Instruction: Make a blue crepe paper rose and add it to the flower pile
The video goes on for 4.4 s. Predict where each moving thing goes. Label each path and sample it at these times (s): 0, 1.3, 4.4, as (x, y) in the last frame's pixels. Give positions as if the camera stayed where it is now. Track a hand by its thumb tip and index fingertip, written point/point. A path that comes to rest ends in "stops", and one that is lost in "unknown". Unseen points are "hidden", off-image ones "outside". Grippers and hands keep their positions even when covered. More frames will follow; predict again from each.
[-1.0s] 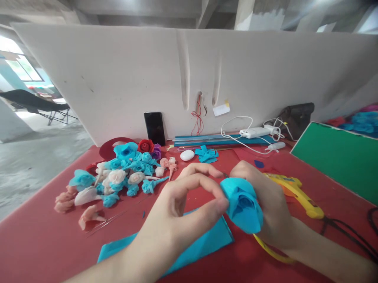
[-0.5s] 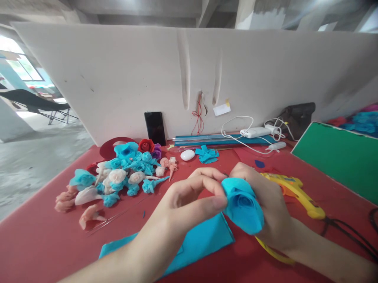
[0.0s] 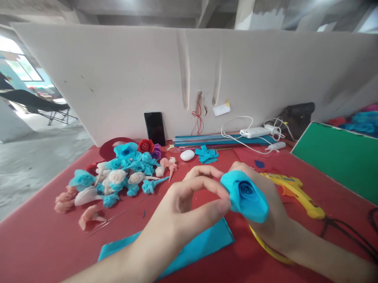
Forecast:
blue crepe paper rose: (245, 197) (222, 188) (229, 213)
left hand: (233, 201)/(230, 210) (214, 195)/(222, 184) (230, 222)/(233, 211)
right hand: (224, 188)/(236, 198) (209, 207)/(220, 221) unknown

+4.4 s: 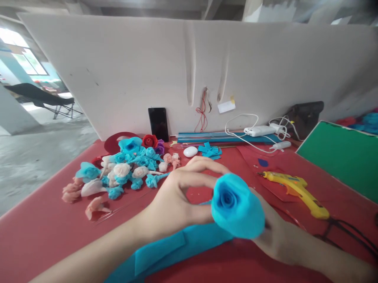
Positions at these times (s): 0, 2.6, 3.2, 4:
blue crepe paper rose: (236, 207) (187, 217) (209, 176) (264, 195)
blue crepe paper petal: (161, 252) hidden (151, 208) (208, 163)

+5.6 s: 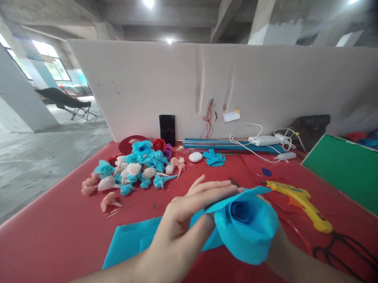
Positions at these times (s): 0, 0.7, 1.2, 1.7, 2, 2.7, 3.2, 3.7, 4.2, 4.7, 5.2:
blue crepe paper rose: hidden hidden (218, 180) (218, 182) (215, 181) (216, 199) (213, 206) (213, 210) (206, 201) (206, 204) (210, 208)
blue crepe paper petal: (227, 204) (228, 194) (214, 159) (214, 162) (213, 162) (216, 223) (219, 226) (223, 202) (216, 195) (217, 197) (223, 197)
left hand: (220, 208)/(244, 192) (237, 218)/(245, 205) (221, 194)/(220, 209) (223, 197)/(211, 210) (224, 197)/(214, 201) (220, 224)/(216, 160) (227, 230)/(215, 161) (230, 227)/(216, 162) (228, 212)/(211, 162) (223, 215)/(211, 164) (222, 218)/(221, 162)

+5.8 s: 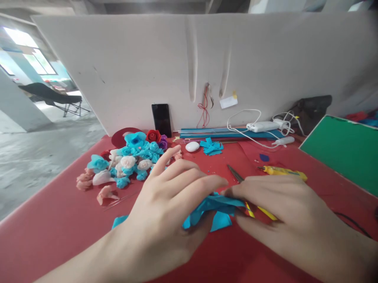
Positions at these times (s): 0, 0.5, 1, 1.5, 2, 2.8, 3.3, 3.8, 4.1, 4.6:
blue crepe paper rose: (204, 208) (203, 211) (218, 205) (222, 208) (216, 217) (215, 215) (215, 215) (217, 213) (215, 215) (215, 216)
blue crepe paper petal: (220, 202) (218, 207) (231, 204) (235, 209) (234, 217) (235, 218) (234, 218) (234, 211) (234, 216) (235, 219)
left hand: (208, 201)/(224, 189) (205, 207)/(218, 204) (200, 209)/(230, 220) (199, 211)/(218, 225) (208, 209)/(218, 235) (211, 208)/(223, 230) (225, 231)/(223, 225) (223, 213)/(224, 225) (212, 207)/(221, 230) (213, 209)/(222, 233)
right hand: (239, 198)/(230, 208) (235, 208)/(225, 211) (229, 191)/(230, 200) (240, 215)/(227, 196) (246, 223)/(229, 212) (237, 224)/(224, 224) (241, 234)/(226, 227) (234, 242)/(230, 224) (249, 212)/(241, 228) (222, 239)/(221, 230)

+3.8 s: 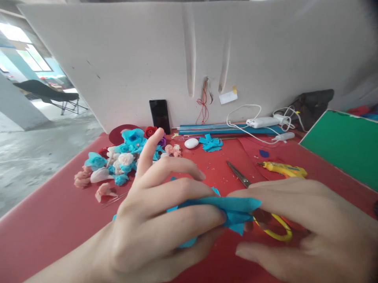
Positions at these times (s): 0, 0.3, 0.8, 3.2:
blue crepe paper rose: (214, 209) (212, 211) (212, 212) (223, 213)
blue crepe paper petal: (232, 207) (232, 213) (232, 215) (235, 219)
left hand: (220, 209)/(220, 222) (208, 204)/(218, 227) (210, 206)/(219, 230) (215, 224)/(224, 234)
right hand: (231, 238)/(227, 221) (247, 208)/(239, 224) (219, 235)/(218, 226) (293, 145)/(286, 147)

